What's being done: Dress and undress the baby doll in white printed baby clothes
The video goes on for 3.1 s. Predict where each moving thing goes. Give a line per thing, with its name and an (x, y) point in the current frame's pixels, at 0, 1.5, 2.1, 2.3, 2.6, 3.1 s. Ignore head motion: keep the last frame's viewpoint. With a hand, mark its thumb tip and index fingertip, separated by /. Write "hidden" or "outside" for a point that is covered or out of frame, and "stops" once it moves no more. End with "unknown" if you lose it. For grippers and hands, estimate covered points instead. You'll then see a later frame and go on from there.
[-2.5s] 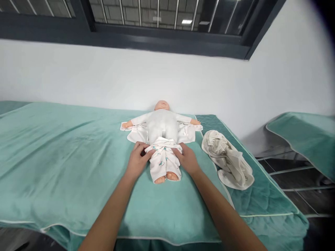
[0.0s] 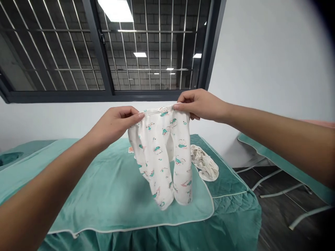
baby doll: hidden (159, 144) (111, 146) stops
white baby pants with teal print: (163, 150) (145, 182) (145, 182) (145, 182) (145, 182) (157, 168)
white baby shirt with teal print: (176, 149) (176, 149) (176, 149) (176, 149) (162, 156) (152, 148)
left hand: (145, 115)/(141, 123) (152, 141)/(154, 144) (107, 148)/(108, 153) (104, 151)/(105, 155) (118, 153)/(117, 154) (153, 158)/(158, 153)
right hand: (172, 109)/(181, 111) (156, 131)/(161, 131) unknown

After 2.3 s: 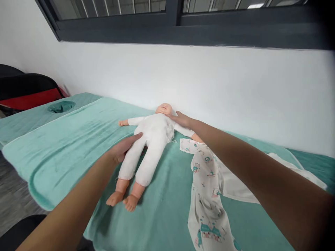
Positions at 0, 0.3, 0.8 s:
white baby pants with teal print: (209, 223) (209, 223) outside
white baby shirt with teal print: (233, 180) (256, 185) hidden
left hand: (145, 134)/(145, 139) (171, 152)/(166, 149) (289, 232)/(316, 227)

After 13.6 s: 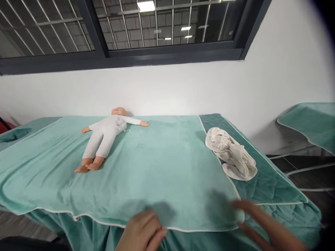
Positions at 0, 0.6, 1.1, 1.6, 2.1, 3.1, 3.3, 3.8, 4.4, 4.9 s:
cream baby shirt: (237, 160) (221, 158) (181, 145) (170, 145) (171, 145) (177, 144) stops
crumpled cream baby pants: (221, 142) (208, 134) (171, 129) (195, 126) (202, 147) (234, 151) (233, 155) (230, 151) (234, 149) (232, 149)
left hand: (162, 236)/(162, 241) (176, 133)/(180, 134) (168, 130)/(168, 127) (155, 129)/(163, 129) (154, 128)/(162, 127) (157, 128)/(164, 127) stops
right hand: (241, 220)/(233, 201) (211, 138)/(215, 135) (173, 135)/(171, 125) (203, 122)/(197, 118) (213, 137)/(210, 131) (234, 147)/(247, 138) (234, 149)/(242, 141) (229, 158)/(230, 143) (245, 161)/(234, 145) (237, 162)/(237, 144)

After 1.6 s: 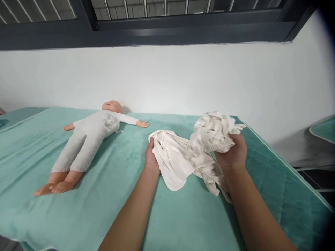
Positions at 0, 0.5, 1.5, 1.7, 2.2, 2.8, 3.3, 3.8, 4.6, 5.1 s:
cream baby shirt: (174, 158) (175, 158) (184, 158) (185, 157) (185, 157) (184, 156) (184, 157) (184, 163) (181, 235) (183, 227)
crumpled cream baby pants: (215, 138) (222, 170) (269, 179) (265, 184) (263, 178) (270, 177) (269, 177) (283, 190) stops
left hand: (155, 136)/(166, 135) (154, 134)/(165, 133) (157, 134)/(168, 133) (158, 134)/(168, 133) (159, 134)/(169, 133) (159, 134)/(169, 133) (159, 134)/(168, 132) (174, 150)/(171, 148) (9, 208)/(43, 179) (109, 175)/(107, 175)
right hand: (227, 133)/(218, 125) (242, 158)/(235, 147) (270, 174)/(290, 161) (268, 175)/(279, 163) (259, 187)/(261, 164) (287, 198)/(272, 171) (273, 197)/(277, 171) (195, 155)/(194, 139) outside/(289, 141) (283, 161)/(265, 156)

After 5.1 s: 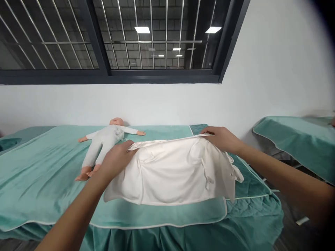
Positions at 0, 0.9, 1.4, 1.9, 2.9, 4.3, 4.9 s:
cream baby shirt: (170, 171) (167, 173) (169, 172) (165, 169) (166, 154) stops
left hand: (138, 148)/(135, 150) (158, 156)/(156, 154) (155, 157)/(146, 151) (145, 157)/(133, 152) (152, 135)/(151, 137) (156, 137)/(152, 134) (160, 139)/(158, 137)
right hand: (203, 136)/(200, 137) (176, 158)/(180, 152) (181, 156)/(192, 152) (185, 152)/(194, 147) (178, 139)/(178, 138) (173, 136)/(174, 134) (169, 138)/(170, 136)

